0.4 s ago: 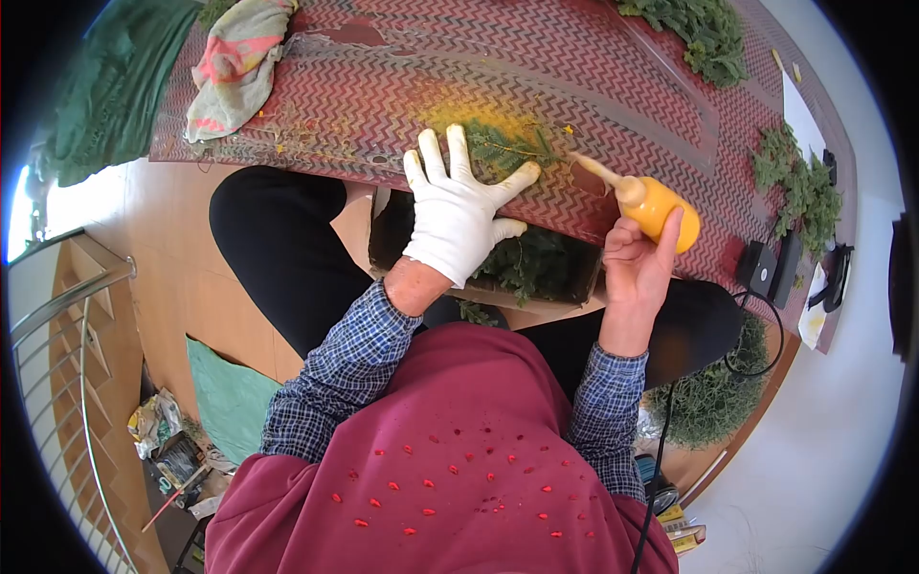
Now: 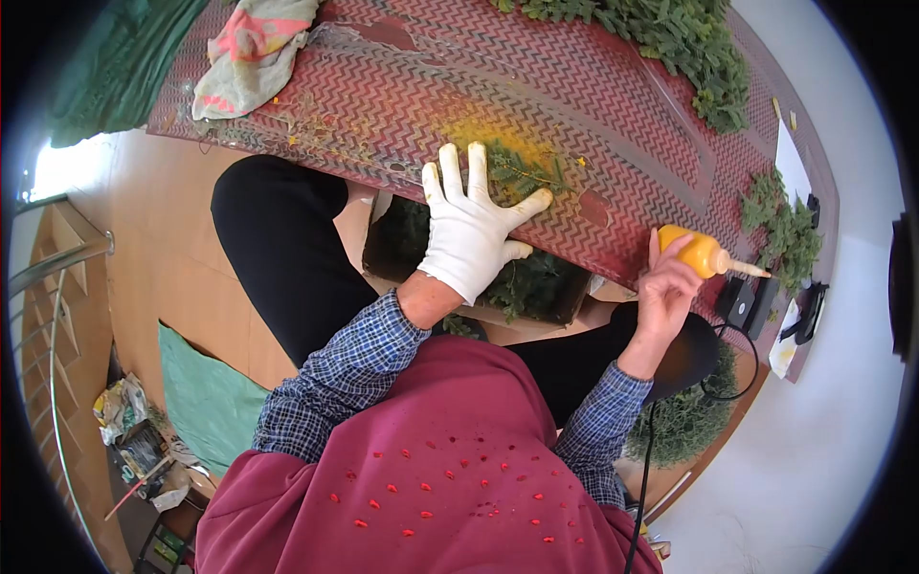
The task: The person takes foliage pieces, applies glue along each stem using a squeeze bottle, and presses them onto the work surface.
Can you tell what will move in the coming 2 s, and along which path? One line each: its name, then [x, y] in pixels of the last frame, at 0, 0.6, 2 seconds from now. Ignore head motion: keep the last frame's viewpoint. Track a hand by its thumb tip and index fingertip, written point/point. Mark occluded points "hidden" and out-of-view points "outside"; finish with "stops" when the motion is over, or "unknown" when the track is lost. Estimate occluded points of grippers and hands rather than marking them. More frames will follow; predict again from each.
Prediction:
left hand: [525, 241]/[546, 190] [516, 242]/[525, 188] [520, 245]/[550, 195]
right hand: [703, 268]/[652, 226] [501, 159]/[510, 152] [733, 358]/[733, 337]

